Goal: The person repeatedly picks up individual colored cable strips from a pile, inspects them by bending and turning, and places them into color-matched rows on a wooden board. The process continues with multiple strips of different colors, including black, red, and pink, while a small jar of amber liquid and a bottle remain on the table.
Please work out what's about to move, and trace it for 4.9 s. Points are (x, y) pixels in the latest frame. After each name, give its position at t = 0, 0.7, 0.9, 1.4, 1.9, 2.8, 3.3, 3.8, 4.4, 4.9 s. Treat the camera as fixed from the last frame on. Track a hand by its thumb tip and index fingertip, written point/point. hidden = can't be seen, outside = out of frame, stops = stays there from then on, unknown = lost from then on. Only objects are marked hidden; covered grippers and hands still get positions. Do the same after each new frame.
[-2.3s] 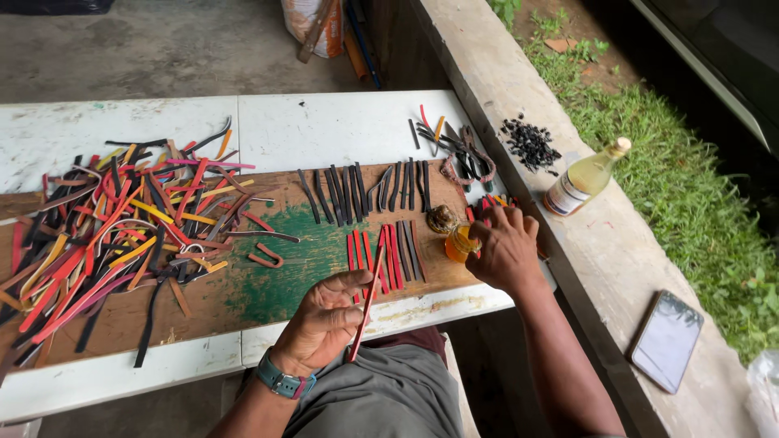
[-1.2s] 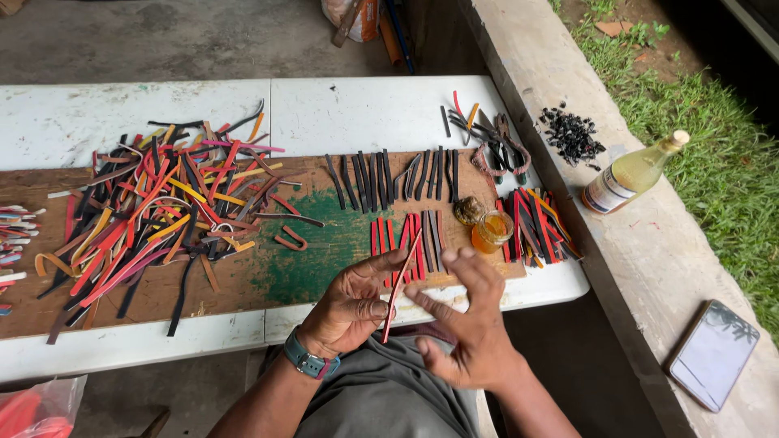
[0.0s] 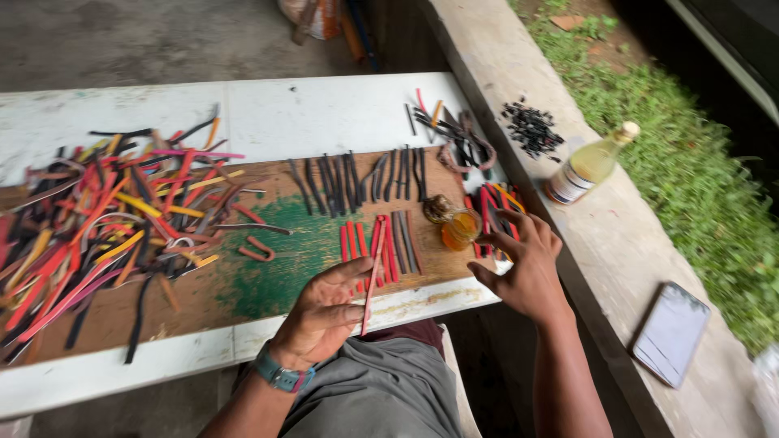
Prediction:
red strip: (374, 277) (365, 278) (367, 280) (368, 287) (362, 291) (332, 283) (336, 274) (340, 262) stops
left hand: (357, 313)/(369, 264) (361, 305)/(372, 255) (360, 310)/(373, 257) (358, 314)/(371, 262) (352, 320)/(367, 266) (339, 306)/(340, 265) (343, 293)/(335, 259) (199, 230)/(199, 227) (204, 194)/(199, 199) (212, 203)/(203, 202)
right hand: (468, 268)/(475, 237) (389, 369)/(376, 328) (385, 376)/(372, 333) (390, 369)/(375, 319) (381, 362)/(371, 310) (449, 289)/(449, 241) (508, 304)/(511, 263) (470, 280)/(486, 246) (494, 251)/(498, 217) (464, 258)/(472, 232)

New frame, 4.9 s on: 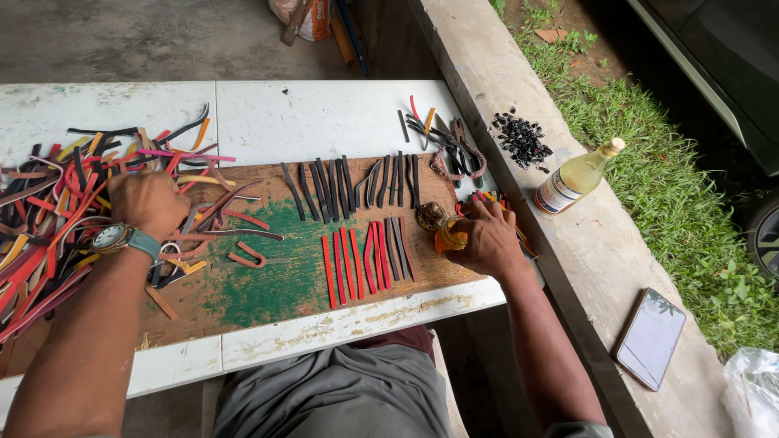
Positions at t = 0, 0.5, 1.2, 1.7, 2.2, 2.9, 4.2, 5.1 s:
red strip: hidden (56, 111) (237, 216) (373, 299) (376, 302) (369, 308) (361, 295) (365, 302)
yellow strip: hidden (98, 151) (182, 202) stops
left hand: (183, 198)/(173, 197) (97, 149)/(95, 155) (227, 229)/(239, 218) (360, 315)/(372, 277) (364, 318)/(377, 277) (355, 319)/(370, 275) (352, 305)/(366, 269) (351, 314)/(368, 269)
right hand: (447, 258)/(456, 232) (460, 269)/(465, 236) (467, 274)/(481, 230) (442, 337)/(412, 263) (412, 333)/(409, 259) (402, 319)/(403, 257) (455, 249)/(455, 229) (390, 349)/(380, 284)

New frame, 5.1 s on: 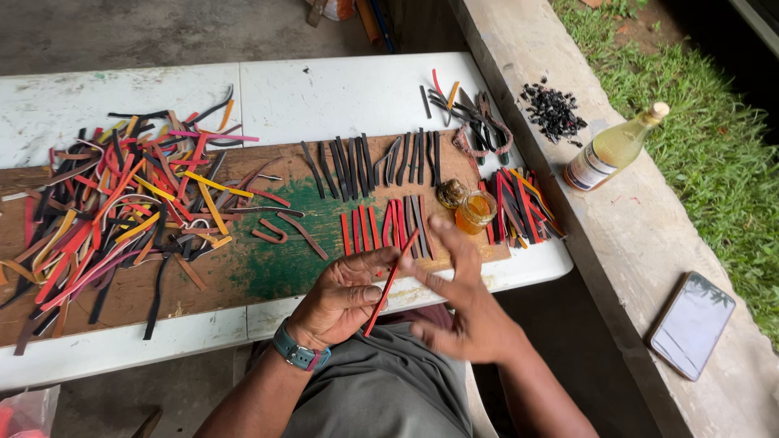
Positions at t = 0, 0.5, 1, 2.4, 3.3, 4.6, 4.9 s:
red strip: (389, 282) (390, 285) (372, 269) (390, 267) (382, 281) (342, 268) (343, 246)
left hand: (376, 293)/(393, 251) (375, 298)/(394, 255) (362, 280)/(367, 252) (377, 301)/(392, 254) (369, 313)/(390, 258) (333, 302)/(341, 249) (347, 264)/(342, 230)
right hand: (413, 329)/(403, 264) (421, 298)/(426, 231) (456, 256)/(462, 223) (409, 326)/(401, 276) (405, 321)/(398, 273) (410, 304)/(413, 247) (463, 297)/(486, 243)

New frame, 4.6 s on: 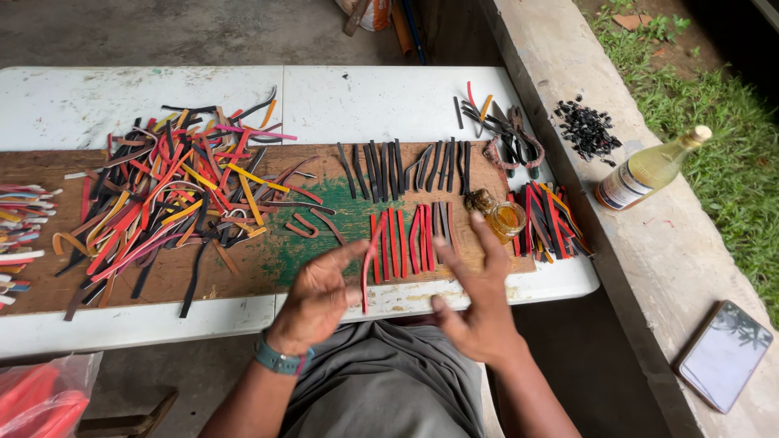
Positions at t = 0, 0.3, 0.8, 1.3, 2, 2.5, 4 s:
red strip: (368, 259) (366, 242) stops
red strip: hidden hidden hidden hidden hidden (217, 177) (406, 294)
left hand: (356, 294)/(366, 244) (368, 261)/(365, 228) (363, 270)/(357, 230) (289, 230)/(282, 218) (227, 177)/(215, 170) (210, 174)/(211, 164) (395, 300)/(413, 259)
right hand: (431, 299)/(437, 244) (484, 296)/(509, 244) (507, 289)/(526, 245) (496, 282)/(515, 241) (536, 245)/(547, 208) (505, 252)/(517, 225) (444, 323)/(434, 263)

